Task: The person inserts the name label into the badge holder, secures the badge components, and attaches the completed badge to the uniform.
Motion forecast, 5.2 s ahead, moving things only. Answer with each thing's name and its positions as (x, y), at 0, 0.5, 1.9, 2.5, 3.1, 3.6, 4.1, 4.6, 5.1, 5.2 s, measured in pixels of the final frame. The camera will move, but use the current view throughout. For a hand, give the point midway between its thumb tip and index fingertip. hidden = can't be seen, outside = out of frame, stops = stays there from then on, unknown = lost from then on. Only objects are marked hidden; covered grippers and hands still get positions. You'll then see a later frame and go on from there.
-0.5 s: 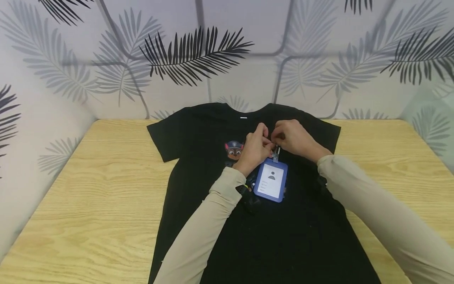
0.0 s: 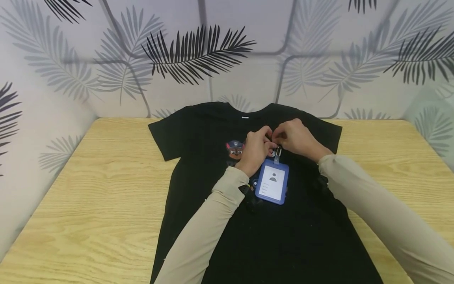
left hand: (271, 139) (272, 140) (272, 140) (275, 143) (275, 144) stops
right hand: (273, 139) (273, 139) (277, 141) (283, 149) (279, 153) (285, 154) (286, 146) stops

